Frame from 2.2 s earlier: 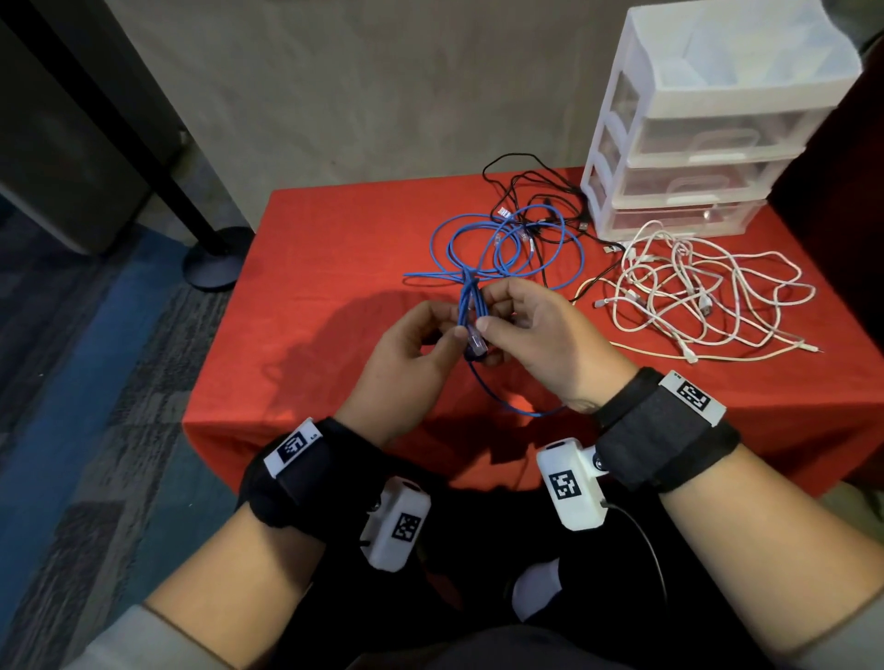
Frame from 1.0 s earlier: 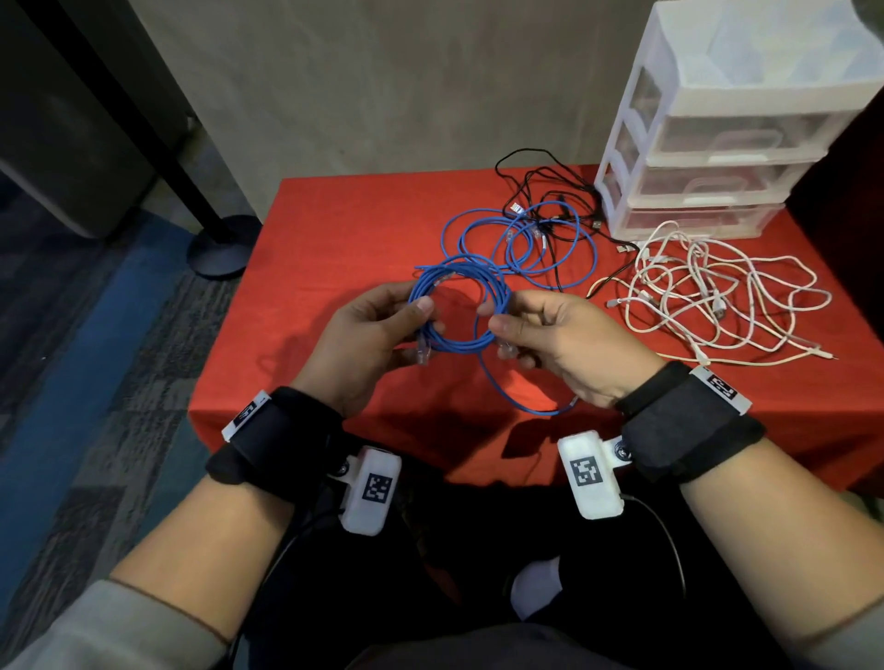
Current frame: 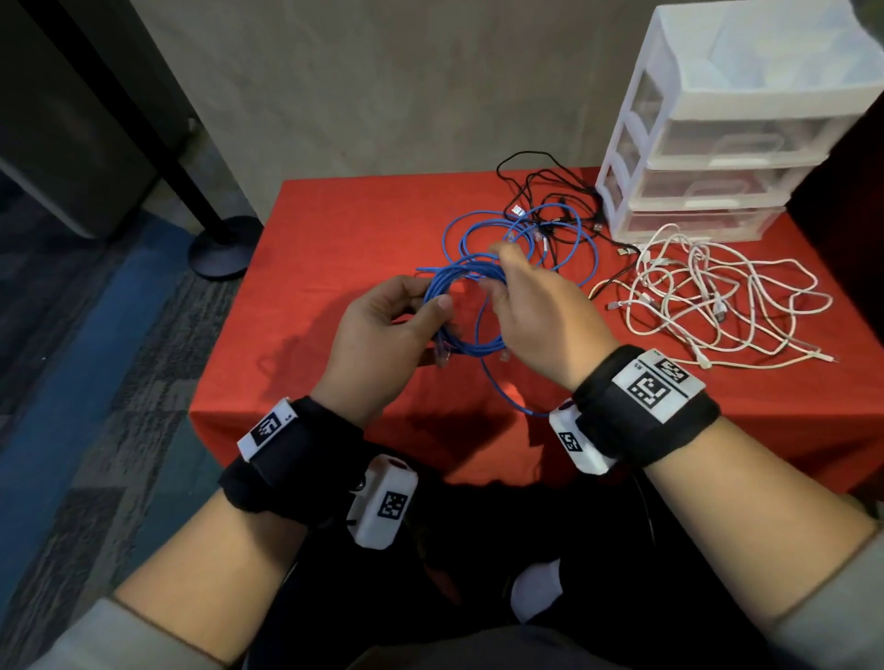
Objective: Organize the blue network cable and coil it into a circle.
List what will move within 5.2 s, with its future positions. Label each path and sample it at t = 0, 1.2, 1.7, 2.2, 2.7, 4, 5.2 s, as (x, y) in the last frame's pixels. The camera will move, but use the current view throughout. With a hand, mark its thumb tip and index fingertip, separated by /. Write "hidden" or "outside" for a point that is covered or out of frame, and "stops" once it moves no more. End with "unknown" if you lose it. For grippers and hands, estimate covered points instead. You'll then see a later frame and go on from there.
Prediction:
blue network cable: (467, 304) (311, 295) stops
blue network cable: (541, 249) (492, 274) (479, 285) (475, 315) (495, 317) (507, 326) (486, 320)
left hand: (445, 300)/(449, 300) (376, 294)/(394, 253) (439, 343)/(443, 354) (461, 374)/(471, 372) (410, 299)/(428, 325) (452, 346)/(492, 364) (433, 307)/(448, 332)
right hand: (484, 284)/(493, 264) (469, 390)/(478, 404) (566, 320)/(560, 332) (560, 359)/(552, 352) (586, 313)/(575, 313) (536, 321)/(528, 332) (524, 325)/(521, 350)

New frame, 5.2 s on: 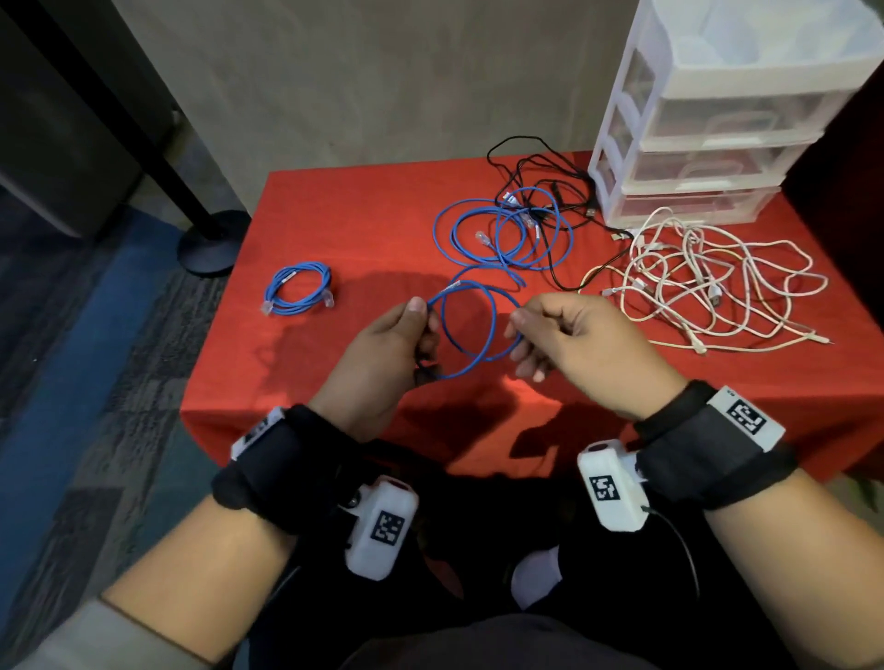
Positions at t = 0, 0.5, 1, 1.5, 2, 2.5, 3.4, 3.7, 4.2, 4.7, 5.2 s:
blue network cable: (477, 311) (471, 299) (474, 325) (454, 337) (454, 328) (463, 337) (450, 343) (465, 344) (475, 353) (456, 340) (392, 306)
left hand: (422, 298)/(439, 324) (408, 284)/(434, 307) (426, 313)/(448, 336) (418, 295)/(433, 323) (413, 294)/(432, 317) (414, 285)/(436, 286) (410, 293)/(426, 317) (428, 309)/(441, 331) (451, 315)/(461, 347) (414, 275)/(424, 314) (334, 256)/(355, 283)
right hand: (517, 314)/(514, 340) (478, 330)/(478, 363) (505, 344)/(501, 365) (484, 326)/(479, 326) (486, 328)/(484, 352) (510, 324)/(505, 302) (468, 339)/(466, 340) (491, 309)/(470, 332) (483, 302)/(494, 362) (496, 351)/(497, 347) (522, 329)/(526, 344)

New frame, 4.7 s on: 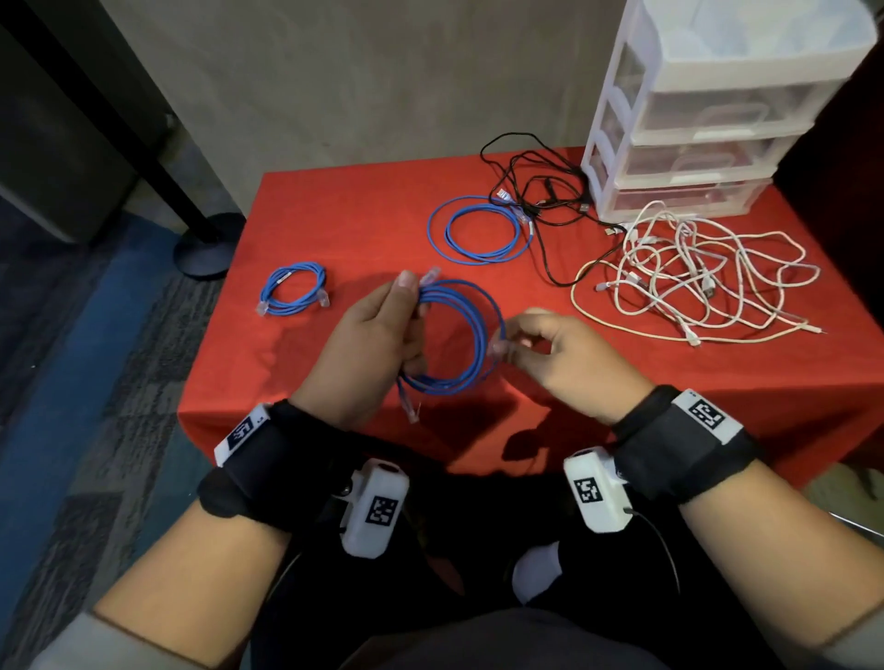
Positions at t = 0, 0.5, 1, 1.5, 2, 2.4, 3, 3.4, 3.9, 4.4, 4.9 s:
blue network cable: (450, 337) (386, 304) (434, 308) (474, 320) (375, 281) (421, 289) (433, 287) (464, 355) (464, 397) (451, 372) (451, 360)
left hand: (407, 272)/(418, 311) (327, 255)/(349, 282) (377, 263)/(399, 297) (425, 278)/(441, 302) (320, 235)/(344, 263) (364, 263)/(392, 280) (372, 266)/(399, 284) (456, 288)/(460, 296) (474, 335)/(466, 346) (432, 320)/(439, 344) (421, 311)/(423, 325)
right hand: (490, 347)/(492, 344) (516, 325)/(521, 339) (534, 263)/(537, 279) (500, 272)/(478, 277) (560, 278)/(547, 292) (513, 288)/(504, 292) (447, 355)/(431, 330) (489, 309)/(464, 291) (498, 277)/(495, 280) (457, 349)/(467, 344) (467, 348)/(474, 318)

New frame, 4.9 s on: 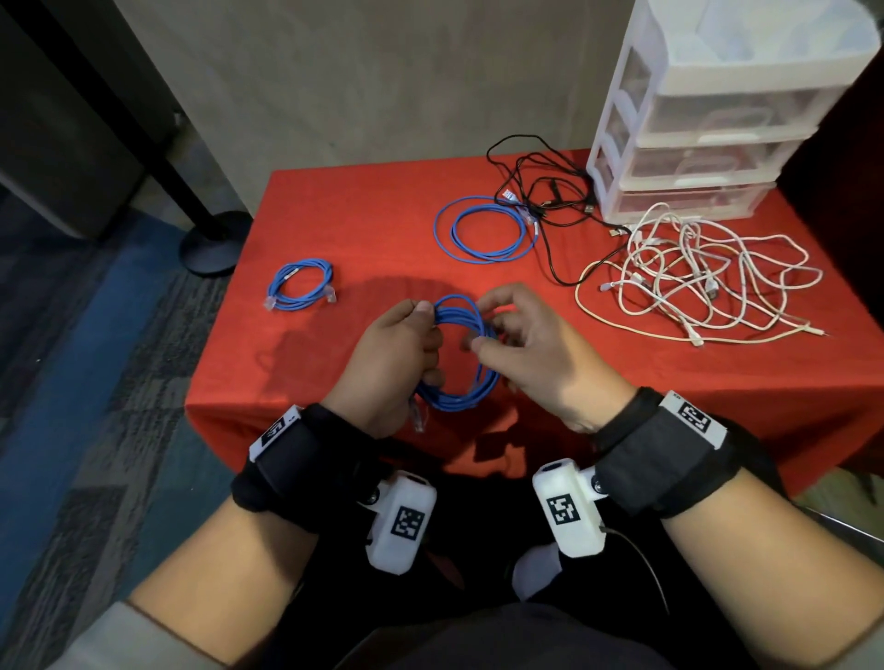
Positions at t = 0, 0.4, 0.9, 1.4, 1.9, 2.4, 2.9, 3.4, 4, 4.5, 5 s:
blue network cable: (300, 285) (300, 285) (300, 285) (300, 285) (300, 285) (300, 285) (300, 285) (300, 285) (300, 285) (300, 285) (316, 236)
blue network cable: (457, 355) (444, 339) (448, 327) (472, 322) (444, 284) (474, 301) (467, 285) (338, 285) (289, 286) (283, 291) (307, 250)
blue network cable: (486, 229) (486, 229) (486, 229) (486, 229) (486, 229) (486, 229) (486, 229) (486, 229) (486, 229) (476, 258) (468, 277)
left hand: (428, 306)/(430, 320) (409, 294)/(429, 292) (414, 281)/(411, 298) (437, 300)/(461, 301) (416, 293)/(425, 288) (446, 305)/(458, 303) (437, 289)/(451, 285) (317, 278)/(327, 278) (282, 281)/(262, 284) (312, 323)/(307, 313) (336, 275)/(331, 266)
right hand: (473, 344)/(481, 315) (492, 354)/(498, 360) (501, 342)/(489, 330) (506, 313)/(493, 310) (499, 341)/(500, 350) (500, 301)/(490, 275) (509, 306)/(501, 275) (510, 375)/(505, 367) (488, 304)/(490, 304) (481, 304)/(480, 288) (481, 318)/(481, 315)

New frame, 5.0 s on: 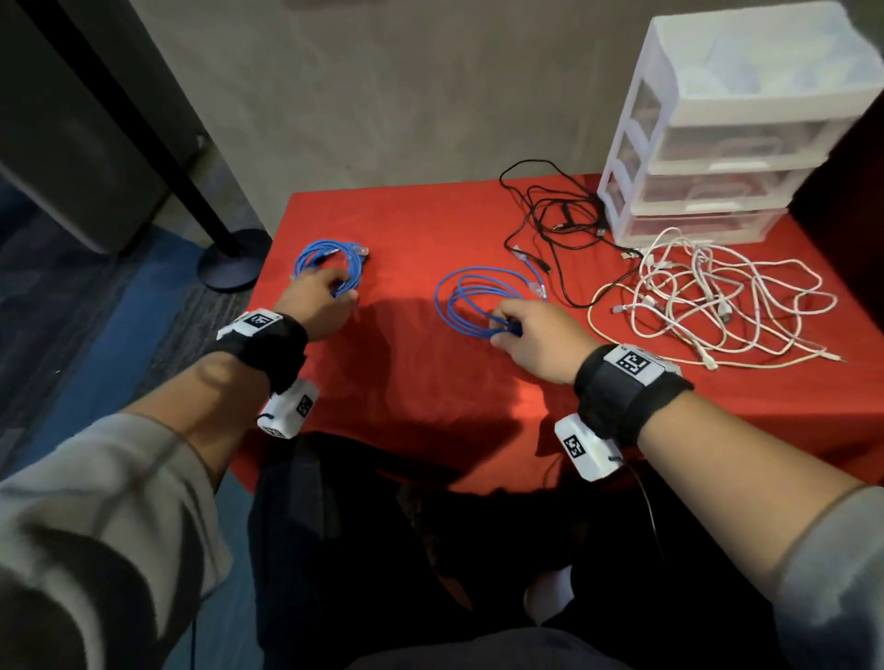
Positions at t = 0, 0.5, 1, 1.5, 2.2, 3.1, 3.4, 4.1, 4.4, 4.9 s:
blue network cable: (483, 300) (469, 350) (487, 351) (498, 357) (502, 361) (496, 360) (500, 335) (491, 317) (487, 339) (492, 342)
left hand: (352, 294)/(348, 285) (438, 329)/(441, 329) (466, 354)/(461, 350) (467, 332)/(465, 339) (461, 331)/(473, 338) (454, 307)/(454, 338) (407, 270)/(411, 302) (432, 298)/(463, 319) (445, 280)/(462, 289) (470, 301)/(480, 320)
right hand: (494, 339)/(494, 336) (496, 378)/(484, 377) (537, 334)/(548, 288) (539, 325)/(527, 318) (545, 322)/(522, 317) (526, 332)/(521, 343) (572, 283)/(568, 302) (502, 321)/(493, 339) (495, 331)/(485, 341) (502, 325)/(504, 347)

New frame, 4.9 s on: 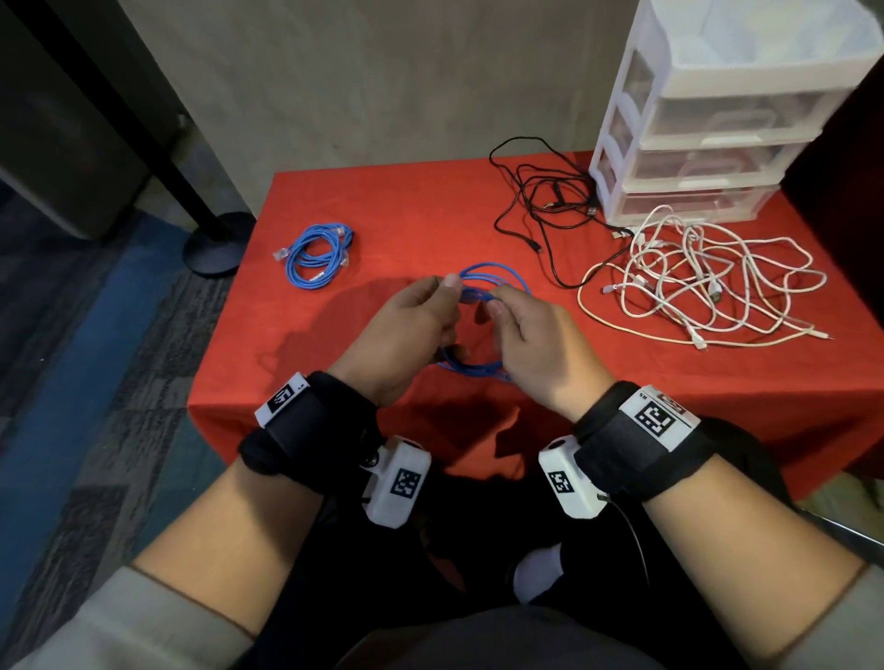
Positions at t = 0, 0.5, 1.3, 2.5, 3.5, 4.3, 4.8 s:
blue network cable: (477, 321) (457, 322) (460, 309) (466, 309) (463, 303) (457, 283) (475, 314)
left hand: (456, 280)/(467, 299) (432, 261)/(451, 294) (432, 276)/(439, 266) (436, 268)/(449, 273) (445, 255)/(460, 281) (421, 254)/(436, 268) (466, 263)/(476, 282)
right hand: (490, 305)/(491, 327) (468, 310)/(473, 309) (477, 319)/(474, 327) (467, 317)/(460, 289) (480, 296)/(501, 317) (498, 285)/(488, 288) (511, 273)/(493, 251)

